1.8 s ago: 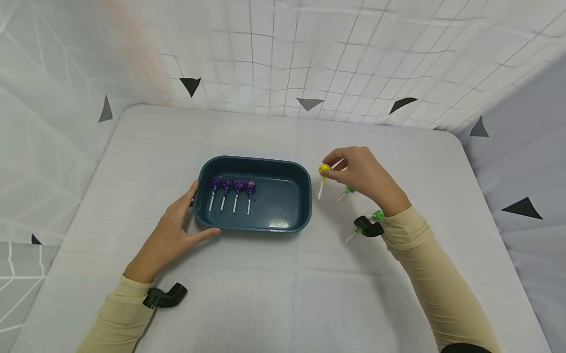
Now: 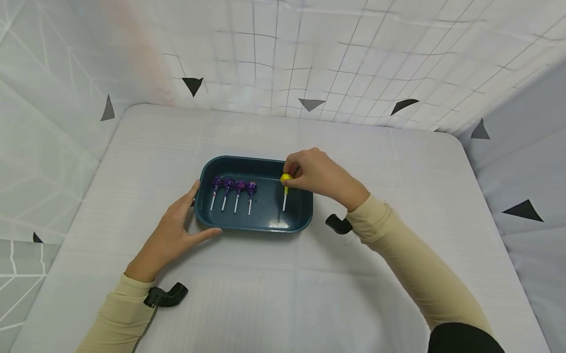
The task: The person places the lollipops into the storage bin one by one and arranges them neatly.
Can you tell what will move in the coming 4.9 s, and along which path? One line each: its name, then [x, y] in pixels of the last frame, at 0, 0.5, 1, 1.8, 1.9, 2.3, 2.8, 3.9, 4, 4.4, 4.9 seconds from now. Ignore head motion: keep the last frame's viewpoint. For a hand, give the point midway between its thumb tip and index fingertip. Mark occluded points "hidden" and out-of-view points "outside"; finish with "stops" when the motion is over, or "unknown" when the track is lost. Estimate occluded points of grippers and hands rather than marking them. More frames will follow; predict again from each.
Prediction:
yellow lollipop: [286, 184] [277, 187] [273, 187] [265, 189] [265, 189] [263, 191] stops
right hand: [290, 182] [282, 184] [276, 184] [270, 186] [268, 186] [267, 187] stops

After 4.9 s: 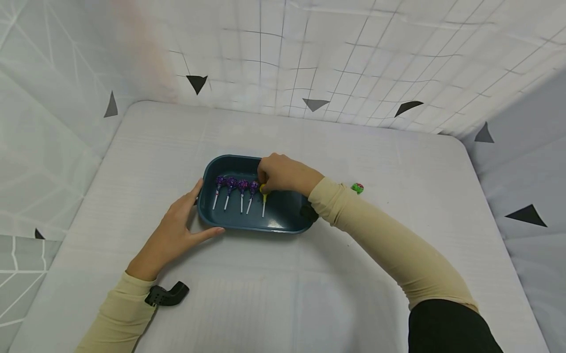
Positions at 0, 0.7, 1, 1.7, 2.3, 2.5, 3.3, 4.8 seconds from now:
right hand: [268, 189] [269, 188] [276, 179] [302, 176] [336, 179] [343, 182] [366, 187] [355, 189]

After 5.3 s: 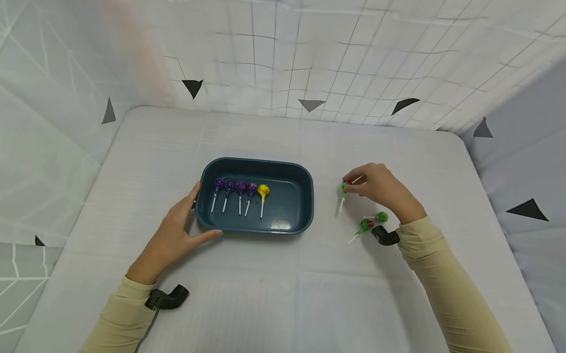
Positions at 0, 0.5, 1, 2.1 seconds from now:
green and red lollipop: [344, 192] [340, 187] [334, 183] [309, 183]
right hand: [350, 187] [346, 183] [340, 180] [315, 180]

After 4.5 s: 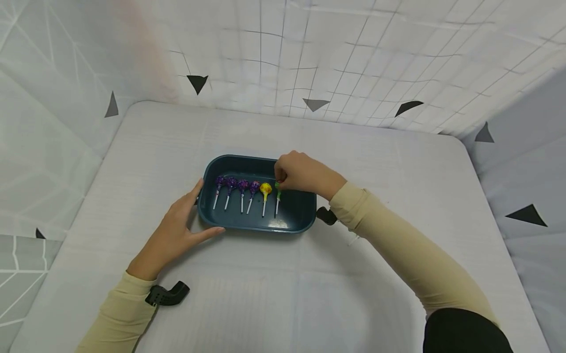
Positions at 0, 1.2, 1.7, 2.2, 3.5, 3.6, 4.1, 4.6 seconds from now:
right hand: [284, 188] [281, 189] [280, 191] [279, 191] [280, 191] [281, 190] [285, 187] [304, 181]

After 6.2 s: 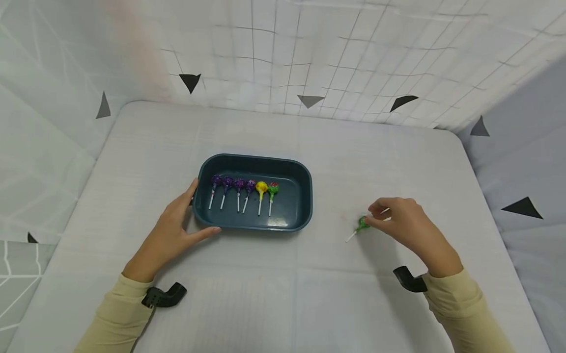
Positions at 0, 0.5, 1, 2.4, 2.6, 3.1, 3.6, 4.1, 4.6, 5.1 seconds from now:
green and red lollipop: [361, 226] [361, 225] [360, 228] [361, 223] [358, 218] [352, 205] [340, 197] [328, 193] [314, 191] [304, 191]
right hand: [372, 219] [370, 225] [365, 225] [366, 221] [364, 217] [357, 203] [346, 194] [334, 191] [321, 188] [309, 189]

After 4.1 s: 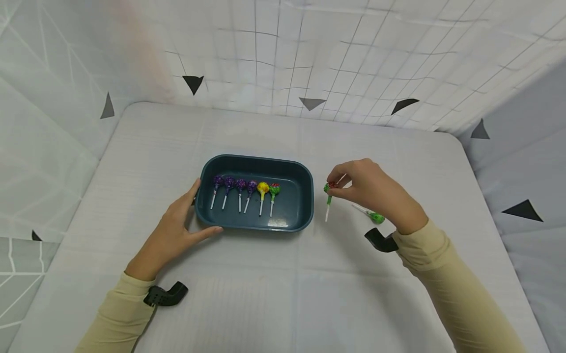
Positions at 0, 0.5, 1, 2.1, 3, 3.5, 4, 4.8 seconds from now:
green and red lollipop: [329, 194] [316, 192] [306, 192] [288, 194] stops
right hand: [335, 192] [322, 190] [310, 190] [293, 190] stops

